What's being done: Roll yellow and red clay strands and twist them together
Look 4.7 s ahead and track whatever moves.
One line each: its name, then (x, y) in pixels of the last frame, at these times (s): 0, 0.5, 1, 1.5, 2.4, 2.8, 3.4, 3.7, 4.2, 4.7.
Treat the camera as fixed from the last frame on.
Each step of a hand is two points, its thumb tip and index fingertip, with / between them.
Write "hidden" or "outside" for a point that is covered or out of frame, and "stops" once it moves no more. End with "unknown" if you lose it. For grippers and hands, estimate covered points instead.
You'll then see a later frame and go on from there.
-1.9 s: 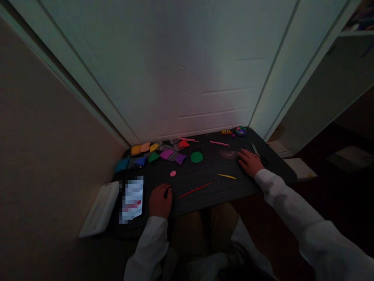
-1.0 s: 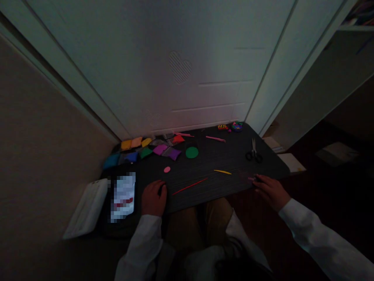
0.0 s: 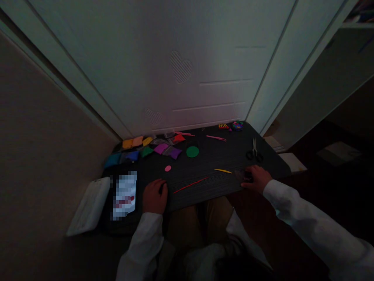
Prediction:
clear plastic rolling plate: (243, 176) (243, 175) (244, 176) (243, 179) (223, 168) (223, 170) (222, 169) (220, 167) (220, 175) (218, 167)
right hand: (243, 183)/(246, 171) (243, 184)/(247, 173) (242, 182)/(244, 174) (246, 189)/(244, 180) (225, 178)/(223, 169) (226, 179)/(223, 171) (226, 178)/(224, 167) (225, 179)/(223, 166) (223, 181)/(221, 168) (222, 178)/(221, 166)

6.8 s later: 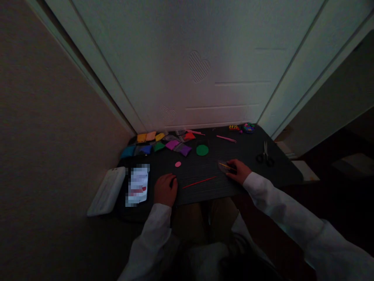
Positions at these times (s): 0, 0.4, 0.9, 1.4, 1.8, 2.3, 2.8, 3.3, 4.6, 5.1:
clear plastic rolling plate: (226, 166) (225, 168) (225, 164) (224, 162) (223, 164) (222, 161) (220, 167) (220, 163) stops
yellow clay strand: (227, 166) (226, 167) (226, 164) (225, 163) (225, 164) (223, 162) (222, 166) (222, 163) stops
right hand: (228, 173)/(228, 162) (227, 174)/(227, 163) (226, 172)/(227, 162) (225, 171)/(227, 161) (224, 172)/(225, 162) (223, 170)/(225, 161) (221, 171)/(223, 161) (221, 169)/(223, 160) (219, 169)/(220, 159) (218, 168)/(219, 158)

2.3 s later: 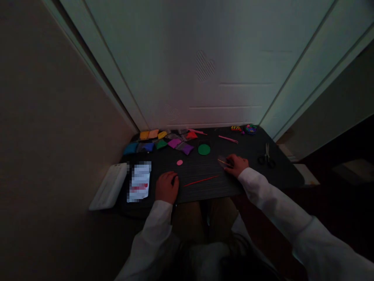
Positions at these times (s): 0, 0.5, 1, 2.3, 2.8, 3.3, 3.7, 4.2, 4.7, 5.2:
clear plastic rolling plate: (224, 162) (223, 168) (223, 164) (221, 164) (220, 164) (221, 159) (226, 151) (226, 166) (226, 162) (226, 167)
right hand: (226, 171)/(228, 162) (224, 172)/(225, 162) (223, 170)/(226, 161) (221, 170)/(223, 160) (221, 168)/(222, 159) (220, 168)/(222, 159) (226, 160)/(228, 149) (228, 173)/(227, 160) stops

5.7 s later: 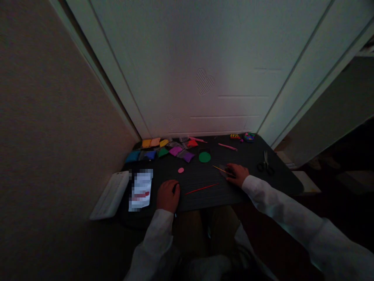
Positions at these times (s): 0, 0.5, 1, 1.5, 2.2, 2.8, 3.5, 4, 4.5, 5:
clear plastic rolling plate: (225, 171) (225, 168) (233, 159) (226, 175) (223, 167) (222, 169) (220, 172) (220, 169) (220, 167) (218, 170)
right hand: (228, 180)/(226, 166) (228, 179)/(228, 165) (233, 169)/(237, 155) (229, 182)/(229, 167) (226, 176)/(226, 161) (223, 177)/(223, 163) (222, 177)/(221, 165) stops

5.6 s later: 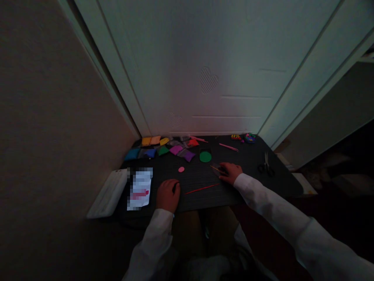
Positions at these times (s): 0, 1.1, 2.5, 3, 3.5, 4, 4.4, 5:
clear plastic rolling plate: (219, 170) (231, 163) (228, 174) (230, 170) (234, 167) (230, 169) stops
yellow clay strand: (221, 171) (226, 169) (226, 170) (228, 169) stops
right hand: (221, 177)/(220, 164) (231, 170)/(234, 158) (229, 179)/(231, 166) (230, 177)/(233, 165) stops

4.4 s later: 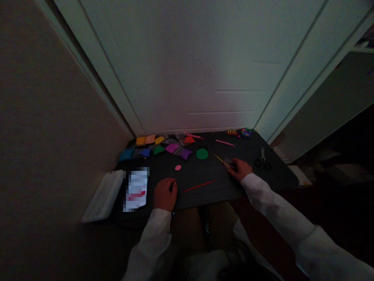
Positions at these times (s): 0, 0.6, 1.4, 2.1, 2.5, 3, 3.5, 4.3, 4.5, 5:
clear plastic rolling plate: (230, 165) (228, 166) (231, 163) (225, 169) (230, 163) (228, 165) (224, 168) (233, 160) (239, 153) (220, 163)
right hand: (228, 172)/(231, 161) (228, 173)/(230, 161) (228, 171)/(231, 160) (227, 174)/(228, 162) (228, 172)/(231, 161) (227, 173)/(229, 162) (226, 174)/(228, 161) (232, 165)/(236, 156) (238, 158)/(242, 151) (220, 168)/(222, 156)

